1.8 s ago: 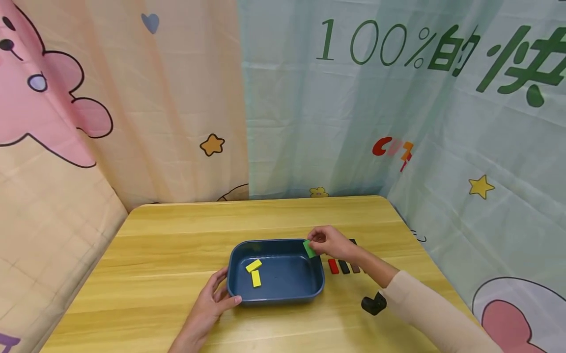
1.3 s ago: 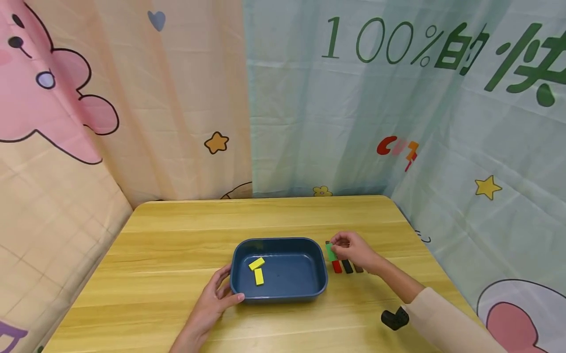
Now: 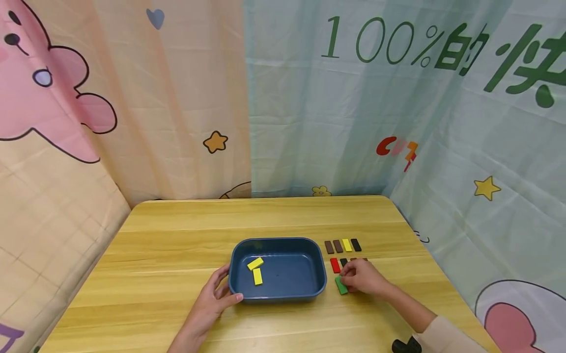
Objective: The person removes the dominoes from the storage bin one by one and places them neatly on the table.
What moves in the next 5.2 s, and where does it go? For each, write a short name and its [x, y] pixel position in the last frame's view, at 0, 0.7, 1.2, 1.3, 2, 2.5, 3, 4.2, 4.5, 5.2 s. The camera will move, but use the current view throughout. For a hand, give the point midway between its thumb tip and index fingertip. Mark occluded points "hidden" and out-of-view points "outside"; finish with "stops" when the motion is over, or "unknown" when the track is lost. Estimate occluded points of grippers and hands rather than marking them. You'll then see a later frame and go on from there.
right hand: [339, 283] [342, 277] [327, 261] [324, 259] [301, 257] [281, 259] [264, 265] [253, 283] [248, 282] [253, 269]

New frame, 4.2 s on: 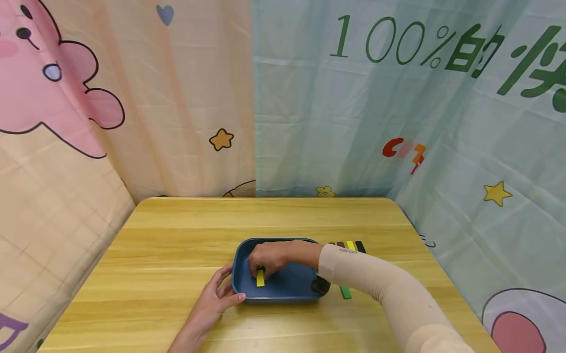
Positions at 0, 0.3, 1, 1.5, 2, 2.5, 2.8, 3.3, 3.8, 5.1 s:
yellow domino: [260, 278] [253, 279] [256, 266] [262, 255] [279, 248] [300, 242] [312, 247] [332, 259] [349, 273] [358, 289]
right hand: [256, 283] [251, 281] [256, 268] [262, 258] [277, 249] [299, 244] [312, 248] [332, 259] [349, 275] [361, 292]

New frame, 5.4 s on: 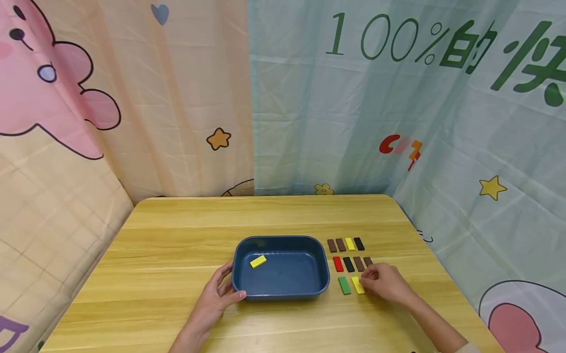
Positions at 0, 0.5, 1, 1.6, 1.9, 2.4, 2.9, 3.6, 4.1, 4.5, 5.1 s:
right hand: [360, 284] [346, 271] [325, 261] [299, 254] [288, 254] [266, 253] [253, 263] [255, 268] [253, 266] [254, 263] [260, 259]

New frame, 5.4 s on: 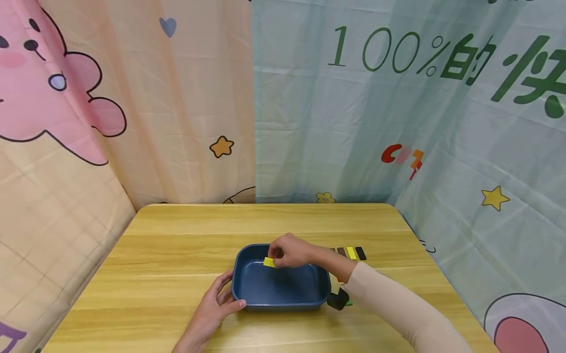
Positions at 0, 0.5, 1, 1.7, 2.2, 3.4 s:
yellow domino: [270, 262] [288, 256] [304, 254] [327, 257] [345, 267] [371, 294]
right hand: [269, 263] [288, 257] [304, 255] [329, 259] [345, 270] [373, 300]

